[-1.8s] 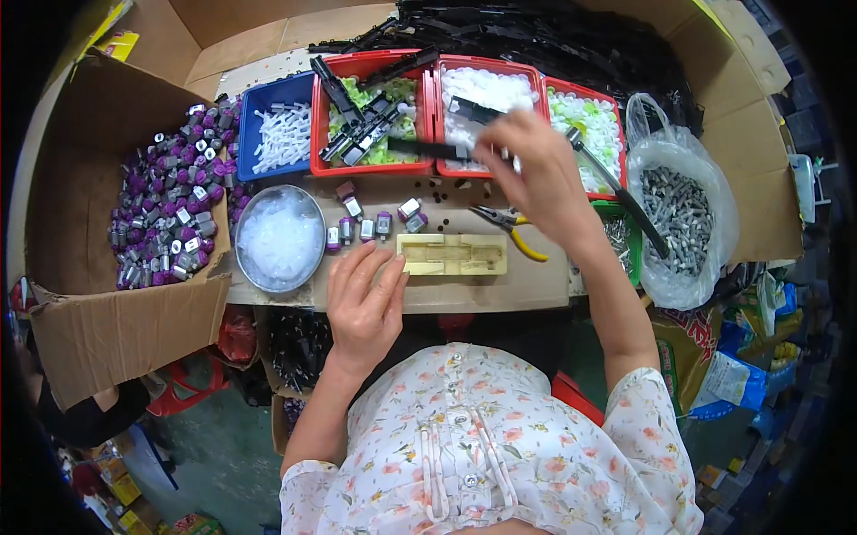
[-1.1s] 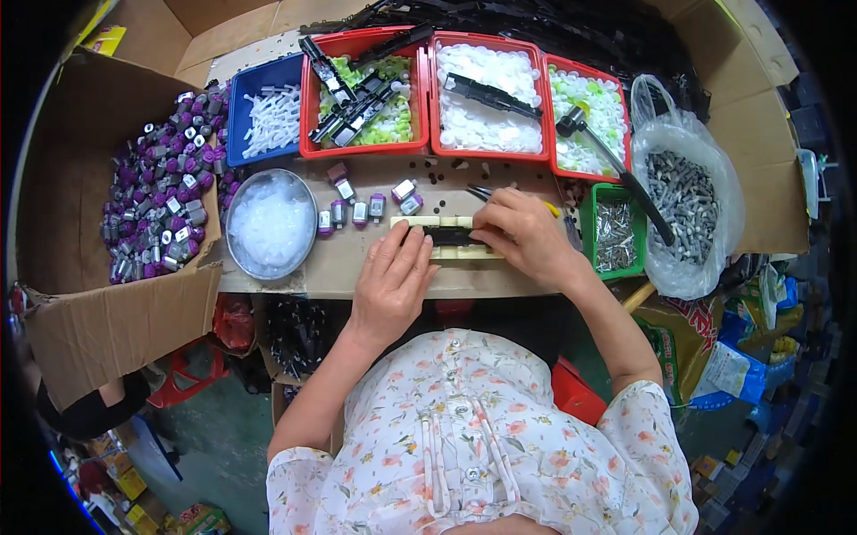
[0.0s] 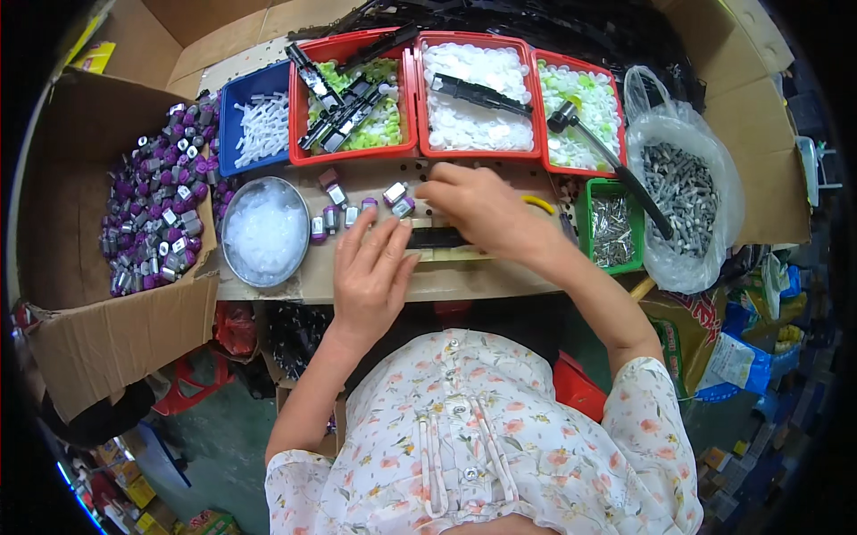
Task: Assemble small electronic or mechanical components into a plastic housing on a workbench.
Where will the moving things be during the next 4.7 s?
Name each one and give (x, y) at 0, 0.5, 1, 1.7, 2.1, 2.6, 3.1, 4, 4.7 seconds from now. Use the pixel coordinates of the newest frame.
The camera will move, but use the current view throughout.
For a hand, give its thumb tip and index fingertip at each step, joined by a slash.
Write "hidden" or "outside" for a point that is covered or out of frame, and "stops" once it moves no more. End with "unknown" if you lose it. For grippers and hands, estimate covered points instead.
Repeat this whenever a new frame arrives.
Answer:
small motor with purple cap: (395, 194) (397, 194) (395, 195) (414, 216) (416, 232) (411, 238) stops
left hand: (411, 259)/(407, 223) (420, 251)/(406, 213) (423, 248)/(406, 212) (403, 232)/(397, 196) (404, 235)/(408, 220) (365, 233)/(372, 229) (393, 253)/(384, 236) (404, 268)/(408, 241) (369, 165)/(371, 149)
right hand: (434, 213)/(430, 198) (416, 203)/(411, 189) (408, 201)/(404, 183) (436, 231)/(422, 210) (432, 246)/(425, 218) (423, 250)/(423, 226) (417, 249)/(415, 228) (536, 227)/(535, 206) (616, 228)/(619, 222)

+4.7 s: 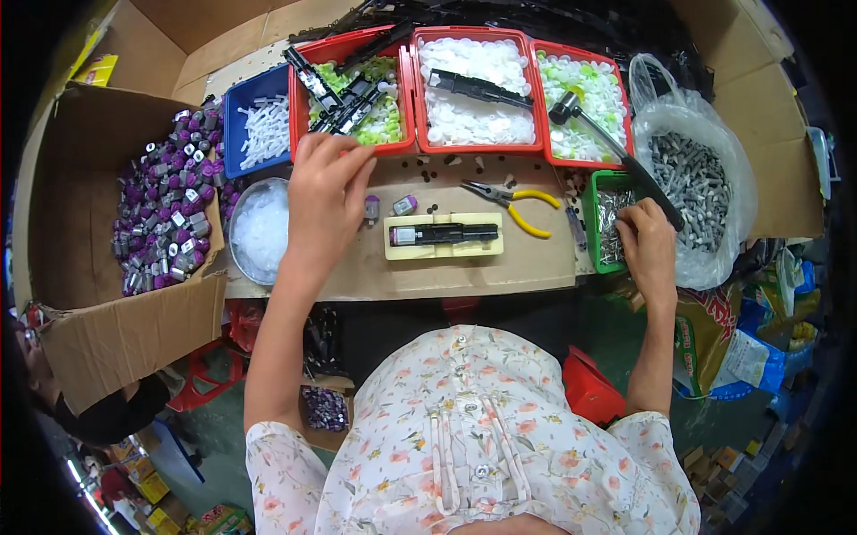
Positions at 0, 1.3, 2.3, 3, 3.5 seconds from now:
green plastic gear: hidden (459, 222) (466, 234) (444, 255) (430, 236)
thin metal axle pin: hidden (494, 221) (470, 238) (445, 252) (430, 236)
left hand: (367, 162)/(369, 147) (436, 208)/(450, 209) (442, 230)/(456, 230) (453, 273)/(442, 236) (422, 264)/(417, 237)
right hand: (625, 220)/(628, 215) (520, 221)/(523, 216) (474, 248)/(478, 236) (460, 252)/(454, 242) (443, 237)/(439, 226)

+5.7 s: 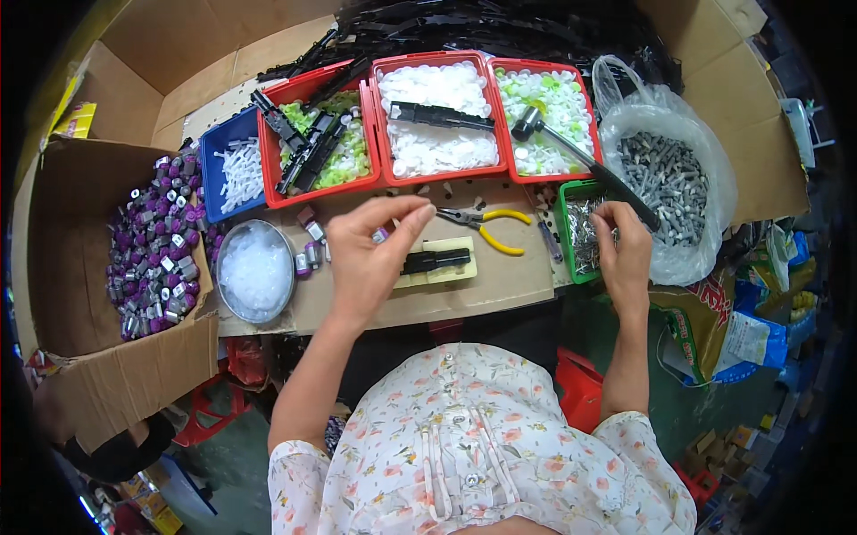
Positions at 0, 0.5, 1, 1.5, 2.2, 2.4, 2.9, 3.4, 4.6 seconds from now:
white plastic gear: (431, 211) (460, 254) (453, 256) (455, 256) (449, 262) (451, 262) (437, 273) (414, 265) (412, 264)
thin metal axle pin: hidden (465, 257) (457, 258) (459, 260) (450, 266) (452, 262) (438, 271) hidden hidden
left hand: (425, 214)/(424, 202) (453, 255)/(456, 241) (447, 261)/(447, 244) (450, 263)/(451, 247) (441, 270)/(442, 253) (438, 276)/(438, 256) (440, 294)/(430, 259) (411, 294)/(406, 274) (401, 295)/(412, 275)
right hand: (594, 218)/(598, 215) (472, 260)/(478, 254) (460, 269)/(464, 261) (466, 274)/(470, 260) (461, 280)/(459, 265) (464, 267)/(464, 252) (448, 279)/(447, 270) (427, 266)/(425, 258) (426, 272)/(421, 261)

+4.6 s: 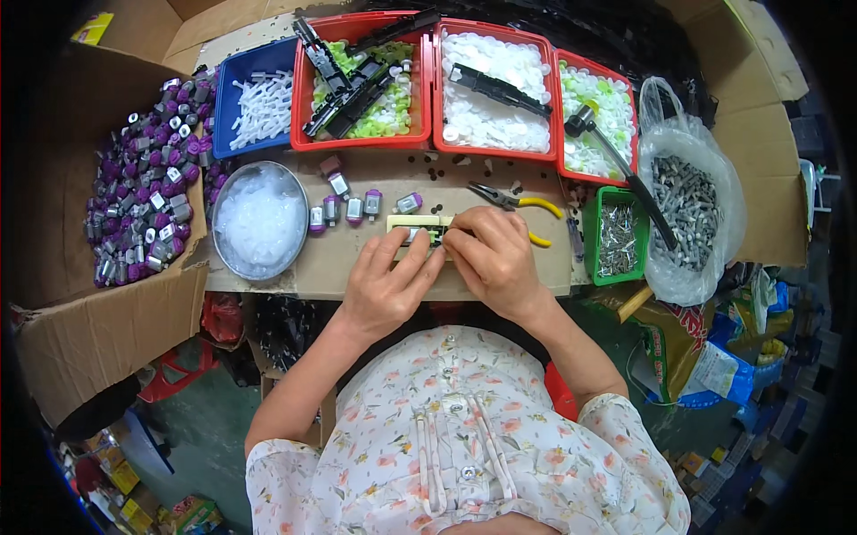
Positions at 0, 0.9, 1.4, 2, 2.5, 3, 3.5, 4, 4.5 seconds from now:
white plastic gear: hidden hidden hidden hidden (556, 187) (530, 206) (525, 228) (492, 236) (456, 243)
thin metal axle pin: hidden hidden hidden hidden (584, 200) (550, 222) (531, 228) (497, 237) (460, 243)
left hand: (419, 268)/(436, 249) (419, 269)/(433, 250) (533, 193)/(542, 179) (575, 159)/(574, 158) (559, 178)/(564, 183) (519, 201)/(530, 202) (515, 217)/(520, 213) (498, 258)/(500, 224) (459, 260)/(459, 227)
right hand: (453, 248)/(452, 236) (457, 249)/(455, 223) (612, 234)/(619, 225) (621, 230)/(625, 230) (592, 213)/(602, 208) (552, 222)/(566, 214) (541, 229)/(548, 212) (505, 246)/(512, 236) (474, 255)/(476, 245)

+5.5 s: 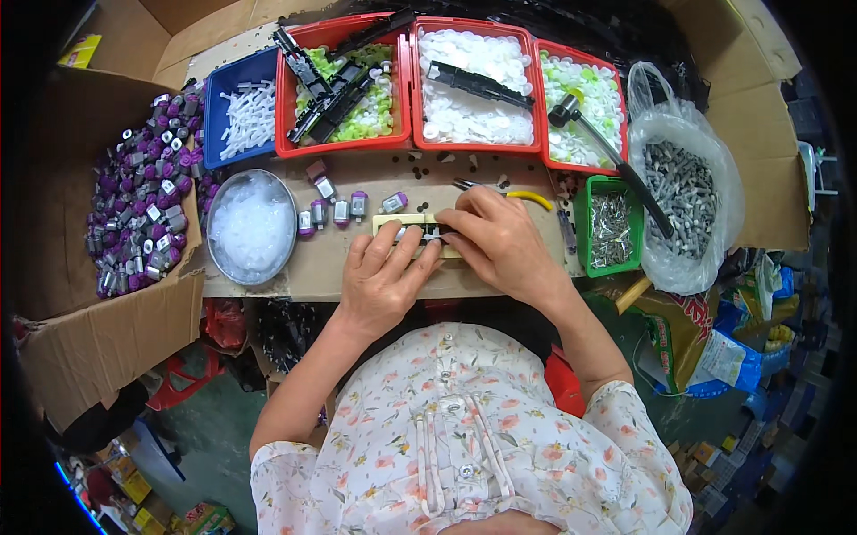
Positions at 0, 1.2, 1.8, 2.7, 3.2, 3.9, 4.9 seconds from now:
small gray plastic sleeve: hidden hidden (681, 174) (658, 156) (549, 195) (437, 243) (466, 243)
small white plastic rod: hidden hidden hidden hidden (258, 243) (404, 245) (436, 239)
left hand: (432, 263)/(432, 242) (427, 263)/(428, 243) (250, 126)/(250, 114) (216, 251)/(219, 255) (252, 250)/(248, 244) (382, 252)/(383, 237) (429, 246)/(428, 230)
right hand: (453, 243)/(445, 225) (667, 193)/(677, 199) (679, 174)/(681, 175) (660, 163)/(662, 154) (572, 201)/(570, 188) (464, 249)/(463, 234) (476, 264)/(479, 229)

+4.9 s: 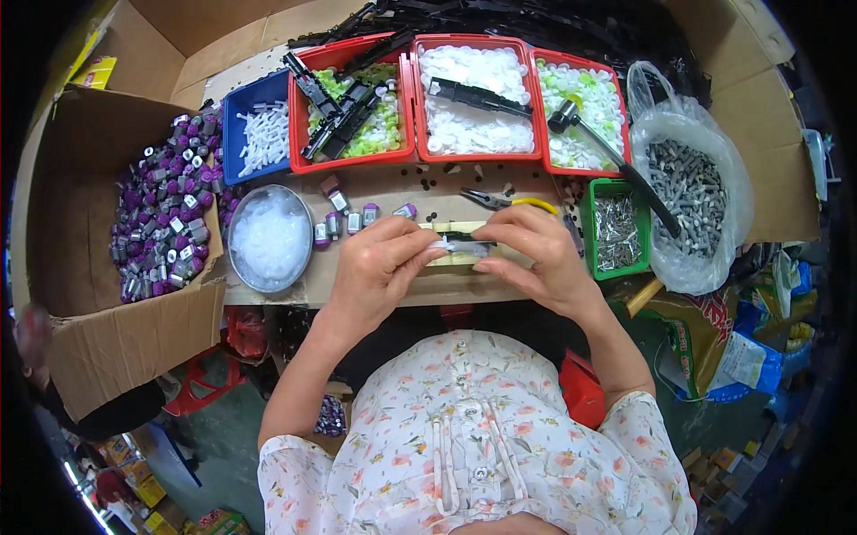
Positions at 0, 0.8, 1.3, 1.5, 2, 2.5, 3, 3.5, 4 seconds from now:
small white plastic rod: (442, 246) (451, 240) (451, 241) (452, 240) (450, 241) (458, 240) (446, 243) (446, 243) hidden
black plastic housing cover: (481, 98) (481, 98) (481, 98) (481, 98) (481, 98) (481, 98) (479, 90) (438, 228) (440, 243)
left hand: (436, 253)/(435, 238) (433, 256)/(427, 226) (433, 258)/(430, 233) (434, 256)/(431, 233) (437, 253)/(437, 230) (446, 249)/(446, 233) (419, 241)/(417, 217) (397, 219)/(400, 204) (355, 223)/(355, 206)
right hand: (482, 269)/(483, 236) (498, 260)/(496, 233) (496, 261)/(492, 235) (497, 265)/(493, 239) (492, 257)/(491, 230) (498, 224)/(498, 203) (497, 107)/(498, 97) (460, 250)/(457, 214) (459, 259)/(458, 230)

